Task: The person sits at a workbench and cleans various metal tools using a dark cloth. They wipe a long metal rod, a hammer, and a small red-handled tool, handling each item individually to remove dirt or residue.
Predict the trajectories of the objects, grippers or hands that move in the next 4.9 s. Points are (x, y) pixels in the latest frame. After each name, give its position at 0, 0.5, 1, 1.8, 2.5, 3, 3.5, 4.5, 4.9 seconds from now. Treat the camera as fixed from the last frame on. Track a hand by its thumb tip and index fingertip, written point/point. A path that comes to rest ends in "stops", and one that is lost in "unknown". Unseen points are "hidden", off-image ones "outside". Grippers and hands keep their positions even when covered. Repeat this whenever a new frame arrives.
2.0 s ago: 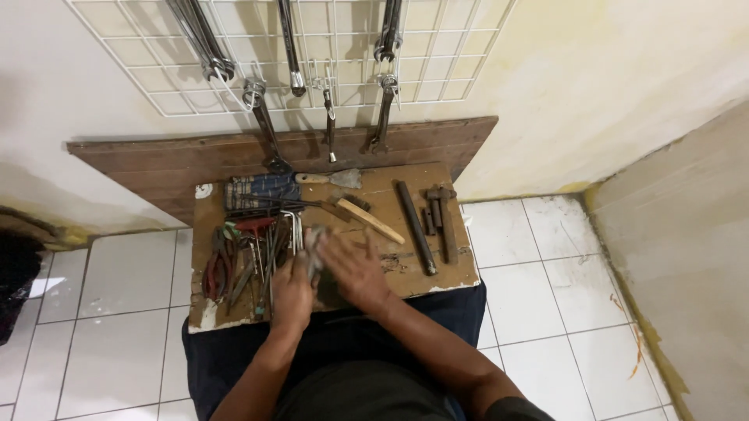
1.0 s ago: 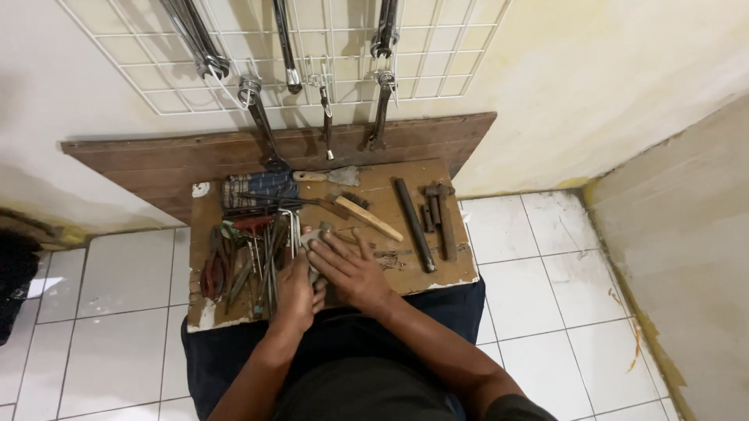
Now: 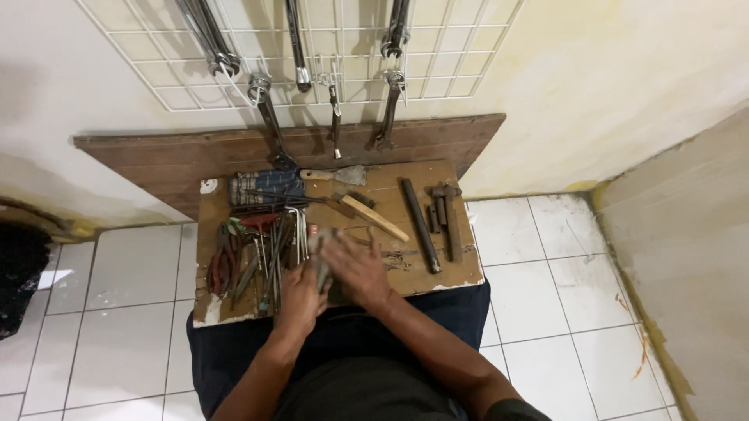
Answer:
small piece of sandpaper: (318, 242) (351, 205) (327, 231) (305, 253) (342, 206) (353, 207) (310, 255) (351, 208) (320, 230)
left hand: (311, 257)/(327, 269) (311, 261)/(326, 268) (313, 260)/(329, 272) (291, 254)/(313, 254) (300, 256)/(317, 258) (307, 255)/(322, 257) (303, 258)/(323, 260) (312, 257)/(320, 258) (305, 258)/(322, 258)
right hand: (337, 258)/(321, 245) (363, 232)/(347, 213) (339, 261)/(323, 244) (329, 266)/(309, 250) (347, 234)/(335, 215) (373, 233)/(356, 211) (329, 271)/(311, 257) (369, 235)/(354, 213) (338, 256)/(321, 235)

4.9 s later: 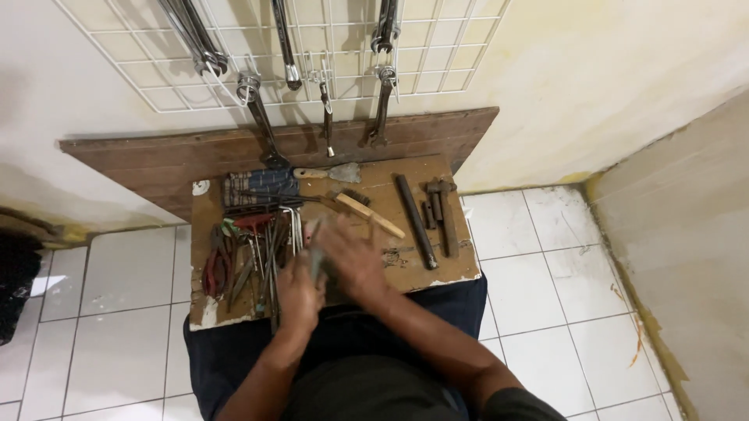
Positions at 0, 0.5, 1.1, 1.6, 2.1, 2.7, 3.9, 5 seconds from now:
small piece of sandpaper: (315, 229) (314, 228) (345, 210) (304, 250) (333, 200) (322, 210) (318, 213) (312, 230)
left hand: (300, 257)/(318, 257) (307, 265)/(313, 256) (298, 252)/(315, 247) (293, 257)/(306, 252) (304, 261)/(324, 267) (308, 260)/(324, 276) (300, 251)/(321, 268) (301, 256)/(320, 261)
right hand: (334, 254)/(316, 233) (326, 255)/(309, 236) (358, 244)/(342, 215) (318, 273)/(303, 252) (330, 236)/(331, 201) (337, 242)/(319, 222) (331, 249)/(314, 224) (336, 256)/(311, 235)

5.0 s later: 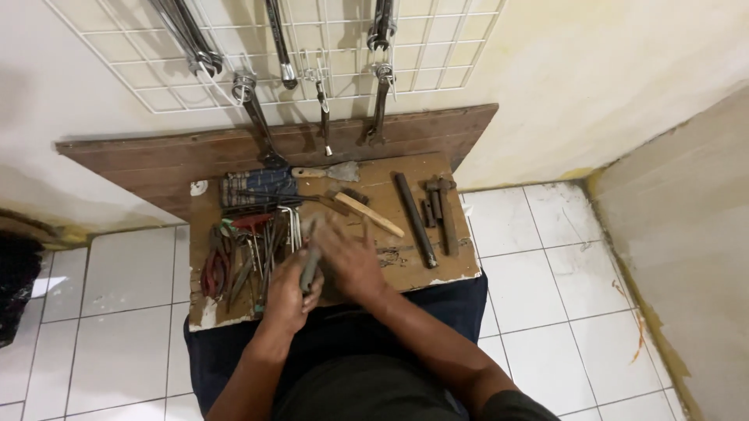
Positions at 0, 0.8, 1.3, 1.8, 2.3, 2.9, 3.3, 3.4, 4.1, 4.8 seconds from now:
short grey metal rod: (311, 260) (332, 257) (325, 243) (315, 242) (326, 253) (327, 256) (323, 262) (327, 268) (286, 268) (310, 256)
small piece of sandpaper: (314, 227) (338, 224) (346, 219) (309, 239) (353, 199) (329, 230) (313, 252) (341, 221) (344, 235) hidden
dark cloth: (334, 292) (334, 292) (334, 292) (334, 292) (334, 292) (334, 292) (334, 292) (334, 292) (334, 292) (319, 255)
left hand: (302, 253)/(322, 258) (332, 262)/(332, 248) (320, 259)/(331, 257) (306, 258)/(321, 257) (311, 261)/(321, 262) (322, 274)/(302, 245) (313, 275)/(326, 272) (313, 282)/(324, 271) (293, 289)/(293, 283) (310, 275)/(309, 258)
right hand: (337, 254)/(312, 232) (345, 232)/(345, 232) (346, 224)/(343, 216) (331, 257)/(311, 239) (361, 219)/(345, 197) (342, 246)/(334, 247) (332, 264)/(313, 251) (355, 239)/(338, 223) (345, 234)/(352, 227) (346, 250)/(344, 248)

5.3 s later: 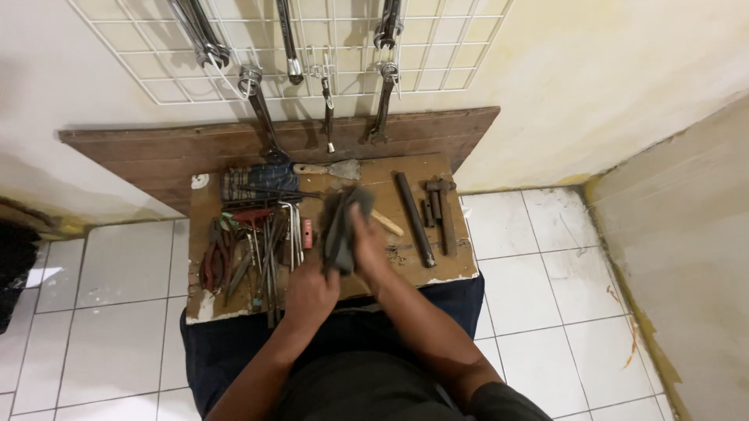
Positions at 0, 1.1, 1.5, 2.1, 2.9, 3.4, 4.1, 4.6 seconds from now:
short grey metal rod: (328, 260) (333, 260) (332, 262) hidden hidden hidden (306, 262) (307, 246)
dark cloth: (344, 228) (349, 231) (347, 233) (339, 243) (329, 282) (327, 278) (350, 250) (335, 257)
left hand: (338, 261)/(333, 247) (333, 275)/(331, 266) (332, 275)/(323, 267) (327, 275)/(324, 259) (323, 292)/(313, 299) (314, 287)/(304, 286) (303, 274)/(294, 261) (309, 246)/(316, 239)
right hand: (340, 204)/(338, 223) (340, 210)/(333, 214) (327, 218)/(331, 220) (328, 209)/(323, 216) (333, 267)/(330, 259) (322, 266)/(312, 232) (345, 261)/(353, 247) (323, 265)/(321, 256)

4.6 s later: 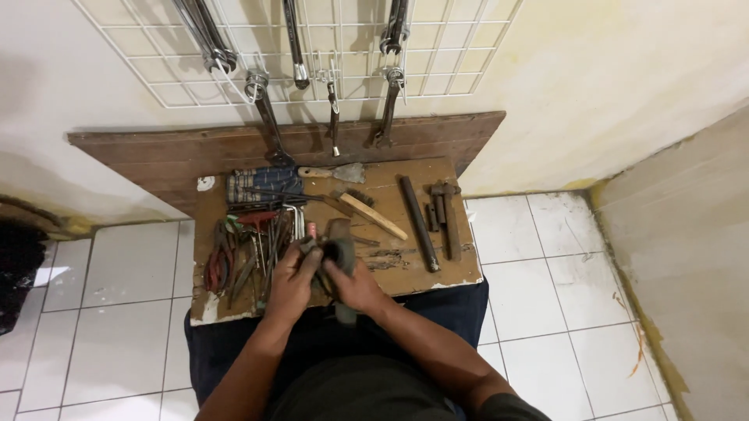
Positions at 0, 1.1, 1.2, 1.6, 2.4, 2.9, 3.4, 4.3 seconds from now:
short grey metal rod: (309, 248) (334, 263) (342, 257) (333, 263) (292, 262) (309, 263) (367, 249) (408, 204)
dark cloth: (337, 260) (336, 223) (358, 202) (347, 228) (350, 254) stops
left hand: (312, 248)/(318, 241) (332, 278)/(325, 263) (336, 279)/(331, 270) (337, 278)/(337, 285) (296, 282)/(308, 288) (308, 286)/(318, 293) (371, 280)/(368, 286) (313, 297)/(308, 295)
right hand: (325, 267)/(324, 257) (336, 225)/(338, 203) (356, 201)/(359, 199) (333, 220)/(329, 230) (403, 233)/(405, 222) (430, 233)/(433, 227) (360, 256)/(367, 241) (415, 216)/(418, 207)

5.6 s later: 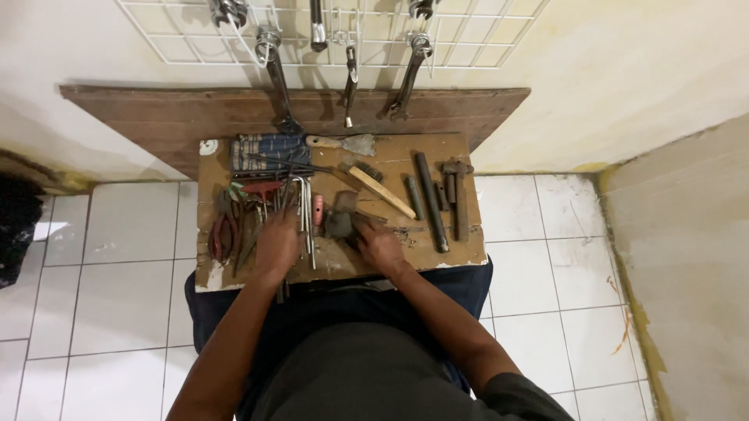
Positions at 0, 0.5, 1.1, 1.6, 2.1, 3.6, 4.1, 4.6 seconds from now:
dark cloth: (343, 227) (399, 239) (396, 239) (401, 237) (394, 240) (345, 230) (343, 236) (369, 202)
small red tool: (317, 209) (319, 200) (318, 205) (263, 234) (248, 237) hidden (328, 226) (336, 241)
left hand: (302, 234)/(295, 208) (313, 222)/(320, 195) (324, 227)/(311, 195) (279, 254)/(251, 218) (265, 260)/(230, 223) (359, 261)/(346, 215) (341, 265)/(323, 209) (347, 274)/(331, 216)
right hand: (357, 242)/(353, 221) (403, 242)/(403, 234) (398, 242)/(399, 233) (408, 240)/(410, 236) (401, 244)/(404, 241) (356, 242)/(359, 224) (356, 246)/(357, 222) (370, 225)/(377, 198)

